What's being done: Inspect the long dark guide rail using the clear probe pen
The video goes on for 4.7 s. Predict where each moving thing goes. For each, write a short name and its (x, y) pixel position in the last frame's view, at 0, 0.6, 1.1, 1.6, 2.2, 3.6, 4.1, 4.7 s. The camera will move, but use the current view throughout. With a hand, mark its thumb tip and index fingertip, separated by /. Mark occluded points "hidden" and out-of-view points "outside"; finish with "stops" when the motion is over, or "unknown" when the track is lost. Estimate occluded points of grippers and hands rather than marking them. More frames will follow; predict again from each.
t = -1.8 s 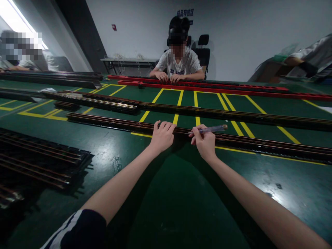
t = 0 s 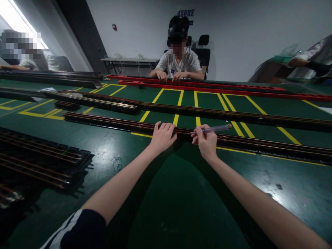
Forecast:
long dark guide rail: (188, 134) (185, 134) (180, 133) (180, 133) (179, 133) (179, 134) (179, 133) (175, 133)
left hand: (176, 133)/(176, 127) (172, 132)/(178, 126) (169, 132)/(177, 127) (169, 132)/(177, 127) (169, 132)/(177, 127) (176, 133)/(176, 127) (175, 133)/(176, 127) (171, 132)/(177, 127)

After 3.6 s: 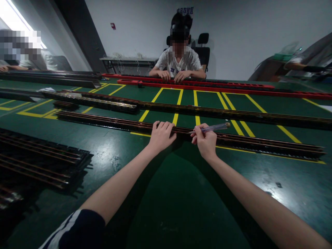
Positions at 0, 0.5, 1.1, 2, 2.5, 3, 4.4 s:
long dark guide rail: (178, 133) (178, 133) (174, 132) (170, 131) stops
clear probe pen: (213, 128) (211, 128) (211, 128) (212, 128) (213, 128) (215, 127) (219, 133)
left hand: (175, 132)/(175, 126) (174, 132)/(175, 127) (171, 131)/(176, 126) (168, 131)/(175, 126) (171, 132)/(175, 126) (176, 134)/(175, 127) (176, 133)/(175, 126)
right hand: (195, 125)/(194, 132) (194, 126)/(194, 132) (192, 126)/(192, 132) (194, 126)/(194, 133) (195, 126)/(195, 132) (196, 125)/(196, 132) (200, 132)/(199, 138)

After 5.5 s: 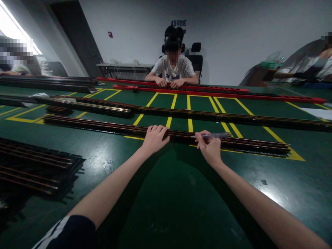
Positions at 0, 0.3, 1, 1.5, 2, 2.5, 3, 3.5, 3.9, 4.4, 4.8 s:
long dark guide rail: (158, 133) (157, 133) (157, 133) (155, 132) (151, 132) (147, 132) (147, 132) (147, 132) (147, 132) (145, 131) (142, 131)
left hand: (169, 135)/(168, 130) (169, 136)/(168, 129) (169, 135)/(169, 130) (167, 135)/(171, 130) (164, 135)/(173, 130) (160, 135)/(171, 130) (169, 137)/(172, 130) (169, 137)/(171, 130) (169, 136)/(171, 130) (167, 135)/(170, 130) (165, 134)/(170, 129)

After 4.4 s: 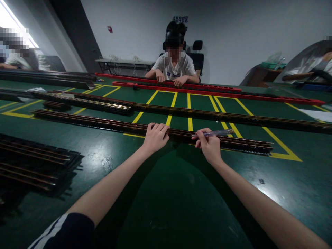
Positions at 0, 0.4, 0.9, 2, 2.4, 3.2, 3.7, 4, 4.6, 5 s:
long dark guide rail: (145, 129) (142, 129) (139, 129) (138, 129) (139, 129) (138, 129) (138, 129) (138, 129) (134, 128) (131, 128)

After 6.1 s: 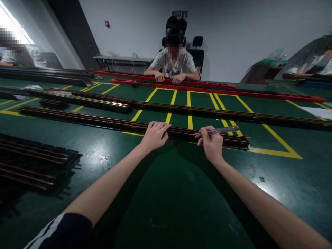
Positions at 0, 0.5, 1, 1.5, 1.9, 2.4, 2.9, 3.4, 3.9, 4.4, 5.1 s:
long dark guide rail: (128, 126) (127, 125) (127, 126) (127, 126) (124, 125) (119, 125) stops

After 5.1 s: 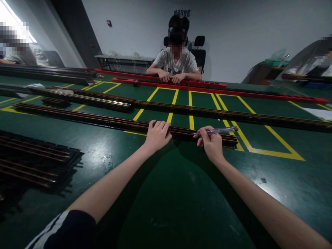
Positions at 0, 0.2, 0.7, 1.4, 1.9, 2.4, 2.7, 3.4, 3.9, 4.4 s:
long dark guide rail: (119, 123) (117, 122) (113, 122) (112, 122) (112, 122) (112, 122) (112, 122) (111, 122) (107, 121) (103, 120)

